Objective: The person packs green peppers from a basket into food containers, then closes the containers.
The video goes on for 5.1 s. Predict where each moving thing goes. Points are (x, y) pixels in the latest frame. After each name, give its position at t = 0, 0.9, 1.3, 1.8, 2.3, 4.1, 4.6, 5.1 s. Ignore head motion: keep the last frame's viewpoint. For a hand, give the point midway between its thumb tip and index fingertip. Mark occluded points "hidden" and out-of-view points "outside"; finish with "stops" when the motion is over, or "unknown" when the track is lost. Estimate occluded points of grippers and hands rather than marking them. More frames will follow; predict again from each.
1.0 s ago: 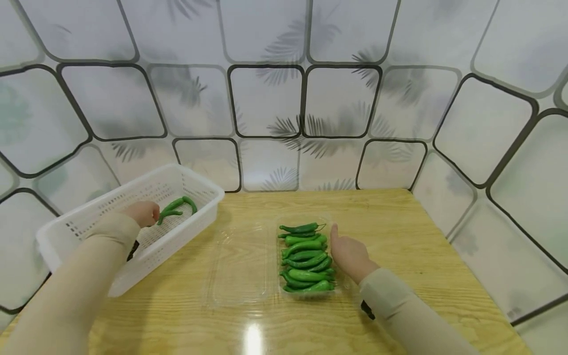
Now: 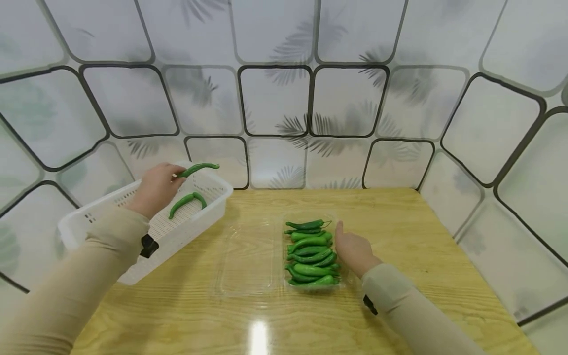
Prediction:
green pepper: (199, 167) (291, 216) (307, 230) (308, 234) stops
left hand: (187, 177) (277, 226) (295, 235) (293, 242) (260, 198) (170, 220) (172, 224) (167, 217)

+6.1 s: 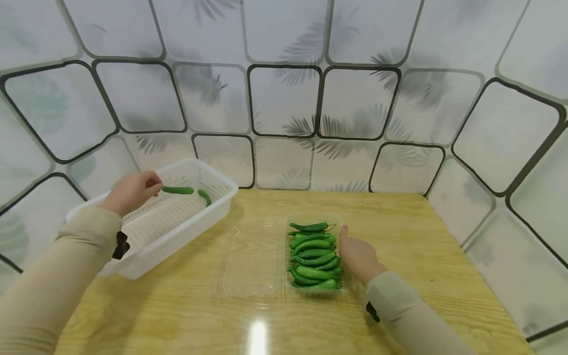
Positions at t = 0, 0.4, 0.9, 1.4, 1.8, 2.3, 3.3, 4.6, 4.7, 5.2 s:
green pepper: (178, 190) (206, 181) (262, 211) (299, 227) (309, 230) stops
left hand: (164, 188) (189, 183) (245, 209) (284, 226) (295, 227) (298, 232) (235, 188) (206, 205) (207, 207) (207, 216)

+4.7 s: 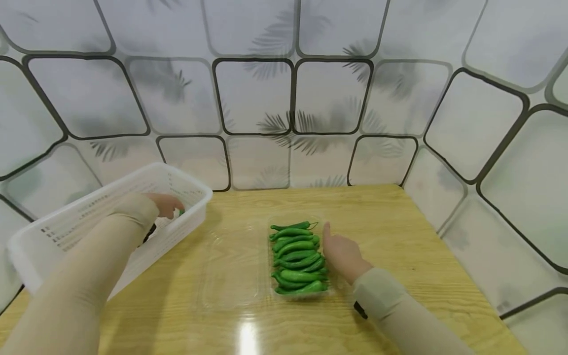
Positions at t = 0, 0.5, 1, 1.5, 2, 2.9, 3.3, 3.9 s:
green pepper: (175, 204) (178, 201) (173, 201) (165, 194) (175, 186) (260, 230) (284, 247) (296, 253)
left hand: (179, 215) (180, 224) (166, 210) (154, 189) (160, 182) (243, 223) (269, 239) (281, 250)

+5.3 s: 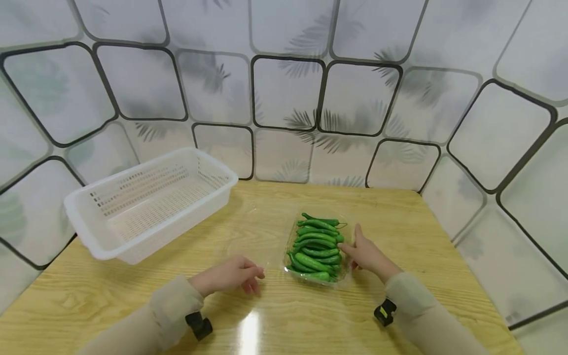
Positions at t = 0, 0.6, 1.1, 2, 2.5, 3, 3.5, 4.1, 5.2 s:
clear plastic clamshell container: (299, 246) (302, 244) (301, 242) (301, 240) (304, 238) (303, 241) (300, 241) (294, 235) (292, 233)
left hand: (265, 274) (263, 258) (257, 249) (248, 226) (265, 222) (268, 244) (265, 264) (261, 264) (256, 255)
right hand: (349, 232) (353, 235) (360, 231) (350, 233) (347, 238) (350, 234) (344, 241) (336, 243) (334, 245)

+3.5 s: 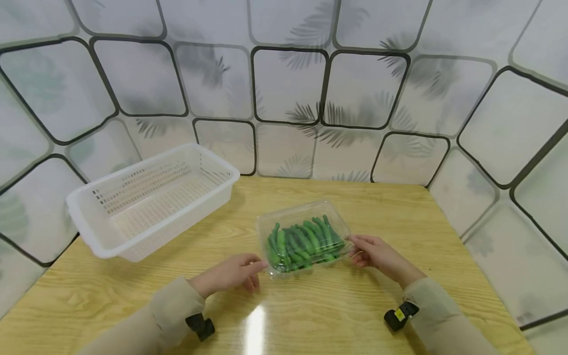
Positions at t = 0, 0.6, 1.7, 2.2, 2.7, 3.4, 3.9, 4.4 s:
clear plastic clamshell container: (303, 239) (296, 233) (295, 230) (294, 230) (295, 230) (295, 231) (294, 231) hidden
left hand: (267, 262) (262, 262) (258, 253) (258, 252) (257, 252) stops
right hand: (347, 238) (340, 241) (337, 243) (334, 251) stops

